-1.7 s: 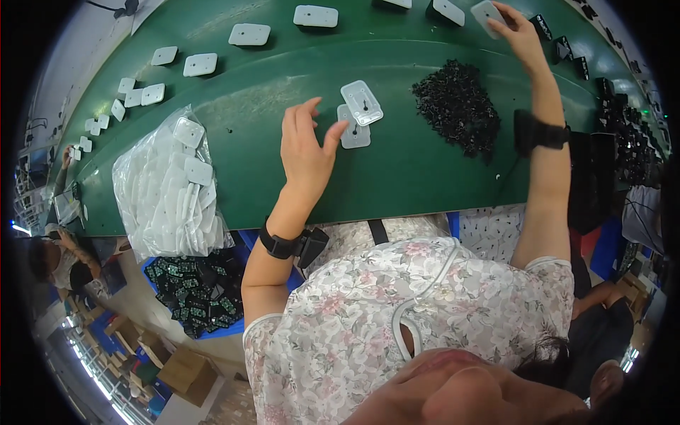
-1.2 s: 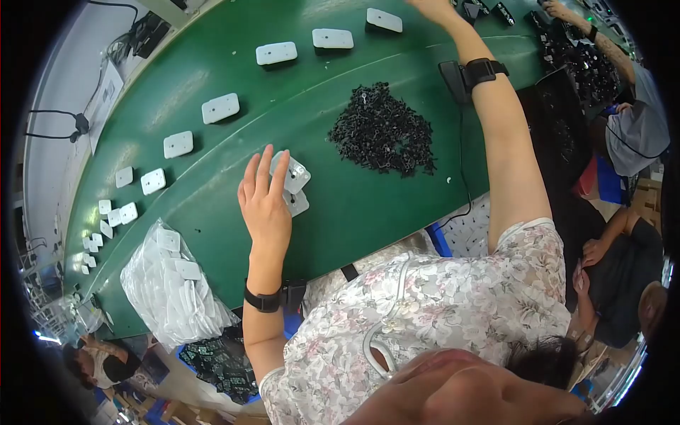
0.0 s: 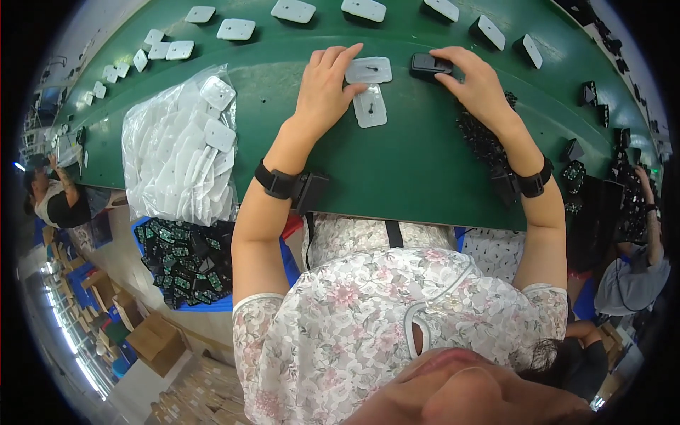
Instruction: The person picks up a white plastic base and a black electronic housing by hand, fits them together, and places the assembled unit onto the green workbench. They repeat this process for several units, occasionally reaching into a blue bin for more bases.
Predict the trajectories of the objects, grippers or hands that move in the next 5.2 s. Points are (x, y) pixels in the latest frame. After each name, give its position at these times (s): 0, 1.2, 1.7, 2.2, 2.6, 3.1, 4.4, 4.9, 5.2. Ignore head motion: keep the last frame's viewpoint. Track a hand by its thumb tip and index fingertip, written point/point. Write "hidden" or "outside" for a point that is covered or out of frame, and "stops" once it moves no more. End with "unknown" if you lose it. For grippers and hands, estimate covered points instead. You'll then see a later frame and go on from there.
white plastic base: (369, 70) hidden (391, 48) (566, 76) (554, 62) stops
white plastic base: (370, 106) (370, 106) (370, 106) (371, 123) (371, 109) (365, 119) (339, 144) (339, 144) hidden
black electronic housing: (430, 67) (371, 74) (378, 44) (559, 78) (548, 64) stops
black electronic housing: hidden hidden hidden hidden hidden (567, 146) (415, 85) (371, 116) (372, 124)
left hand: (359, 84)/(359, 46) (339, 96)/(362, 67) (379, 60)/(369, 59) (372, 132)/(345, 95) (366, 122)/(357, 81) (342, 132)/(338, 98) (339, 146)/(325, 121) (323, 138)/(338, 105) (335, 143)/(358, 114)
right hand: (438, 75)/(433, 52) (389, 80)/(371, 60) (405, 47)/(396, 27) (568, 68)/(565, 61) (562, 73)/(558, 68) (567, 150)/(569, 135) (435, 93)/(424, 69) (399, 120)/(375, 102) (402, 123)/(374, 108)

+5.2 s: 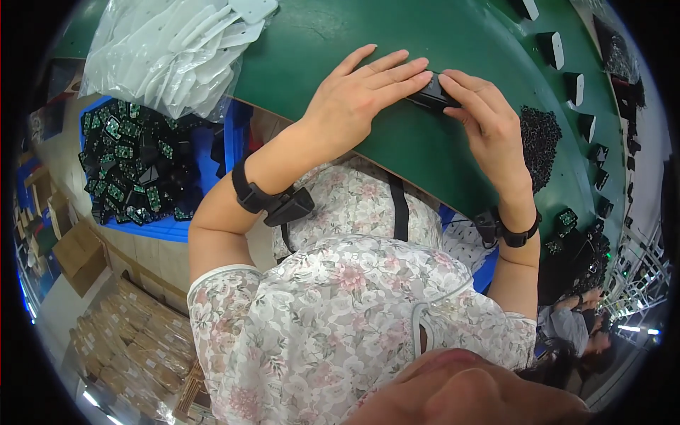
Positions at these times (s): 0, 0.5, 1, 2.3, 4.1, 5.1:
white plastic base: hidden hidden hidden hidden (441, 92) (444, 115)
black electronic housing: (432, 91) (426, 102) (422, 94) (429, 88) (496, 90) (486, 114)
left hand: (379, 90)/(424, 73) (368, 113)/(412, 88) (370, 88)/(417, 79) (381, 87)/(429, 74) (412, 89)/(452, 60) (416, 109)/(461, 77)
right hand: (459, 107)/(446, 77) (448, 121)/(432, 93) (452, 110)/(438, 81) (453, 110)/(450, 80) (502, 89)/(512, 62) (484, 134)/(499, 114)

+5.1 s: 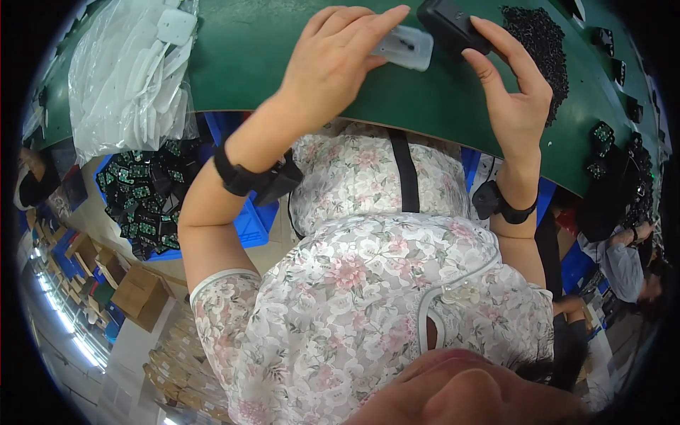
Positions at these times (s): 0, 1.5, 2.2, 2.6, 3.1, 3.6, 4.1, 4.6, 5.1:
white plastic base: (404, 47) (403, 32) hidden outside outside hidden hidden hidden hidden
black electronic housing: (453, 27) (406, 11) outside outside outside outside stops
bunch of white plastic bases: hidden hidden hidden hidden hidden hidden (518, 171) (475, 148) (454, 135)
left hand: (382, 55)/outside (406, 27)/(400, 6) outside (294, 42)/(305, 18) (312, 54)/(322, 35) (442, 151)/(455, 154) (474, 156)/(475, 156) (478, 156)/(469, 150) (450, 125)/(448, 112)
right hand: (470, 54)/(476, 25) (463, 34)/outside unknown

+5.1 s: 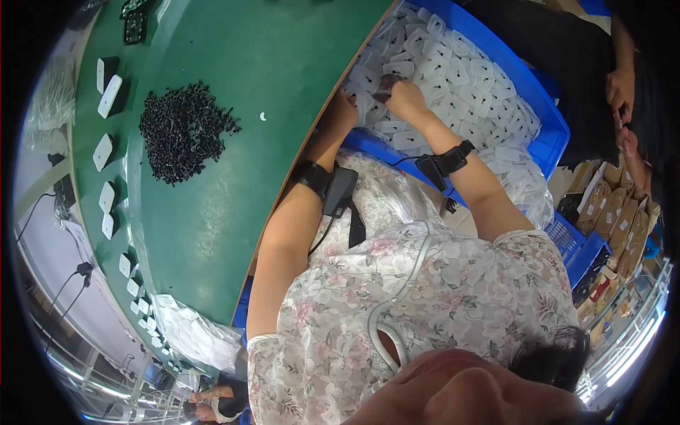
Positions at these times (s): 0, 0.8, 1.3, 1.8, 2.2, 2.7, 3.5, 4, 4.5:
bunch of white plastic bases: (369, 93) (374, 97) (376, 103) (384, 82) (400, 86) (363, 86) (180, 291) (182, 310) (182, 310)
black electronic housing: hidden hidden hidden hidden hidden hidden (96, 41) (96, 41) outside
left hand: (355, 97)/(342, 92) (374, 120)/(354, 85) (372, 125)/(360, 90) (390, 101)/(372, 72) (400, 90)/(381, 71) (367, 86)/(325, 58) (190, 262)/(176, 258) (196, 267)/(173, 264) (185, 260)/(158, 256)
right hand: (379, 98)/(384, 83) (376, 121)/(386, 91) (378, 123)/(376, 101) (391, 100)/(383, 85) (403, 92)/(393, 75) (377, 90)/(353, 64) (197, 201)/(177, 192) (138, 98)/(125, 90) outside

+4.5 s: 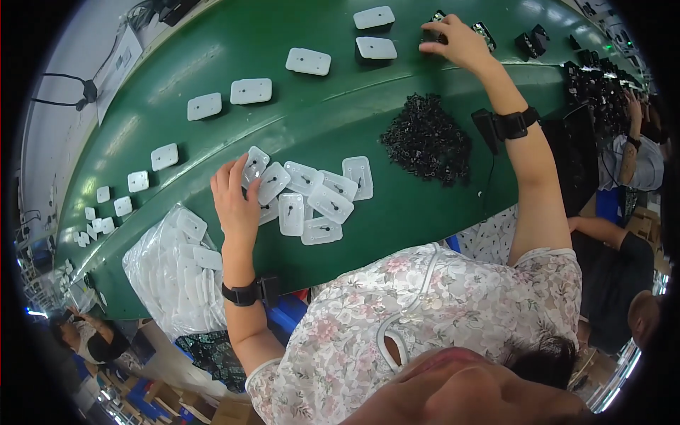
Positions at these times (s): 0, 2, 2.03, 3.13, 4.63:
white plastic base: (373, 17) (373, 17) (373, 17) (373, 17) (338, 19)
black electronic housing: (376, 29) (376, 29) (376, 29) (376, 29) (349, 26)
white plastic base: (254, 166) hidden hidden (405, 58) (375, 62)
black electronic housing: (435, 31) (319, 136) (319, 135) (413, 68) (368, 73)
left hand: (253, 180)/(243, 155) (299, 166)/(310, 131) (300, 165)/(310, 131) (366, 137)/(364, 116) (298, 29)/(294, 13)
right hand: (425, 40)/(429, 21) (344, 131)/(314, 122) (344, 131)/(314, 122) (410, 49)/(410, 41) (359, 10)/(333, 5)

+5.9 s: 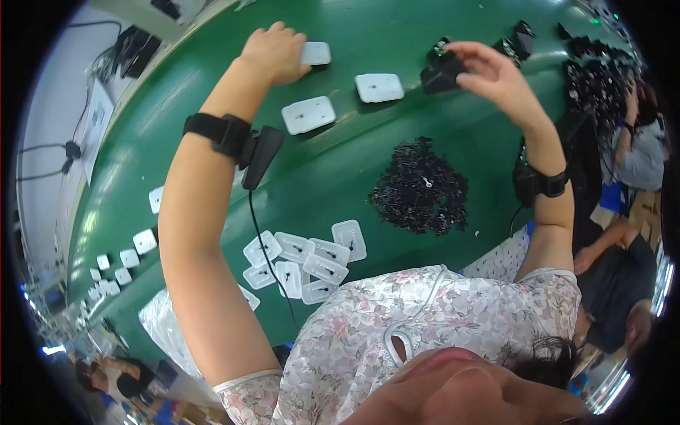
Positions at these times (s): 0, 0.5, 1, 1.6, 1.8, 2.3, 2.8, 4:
white plastic base: (313, 53) (296, 85) (271, 137) stops
black electronic housing: (316, 65) (297, 96) (271, 146) stops
black housing with green circuit board: (443, 72) (460, 107) (396, 98) (286, 225) (288, 231) (289, 233) (289, 225) (300, 239)
left hand: (305, 70)/(296, 45) (244, 108)/(227, 75) (267, 254)/(237, 252) (288, 239)/(276, 235) (288, 243)/(283, 244) (284, 243)/(275, 221) (281, 240)/(271, 233) (292, 242)/(278, 234)
right hand: (461, 80)/(448, 49) (463, 114)/(462, 93) (410, 110)/(398, 93) (302, 225)/(281, 216) (303, 229)/(283, 216) (302, 229)/(285, 222) (306, 224)/(287, 206) (307, 237)/(288, 229)

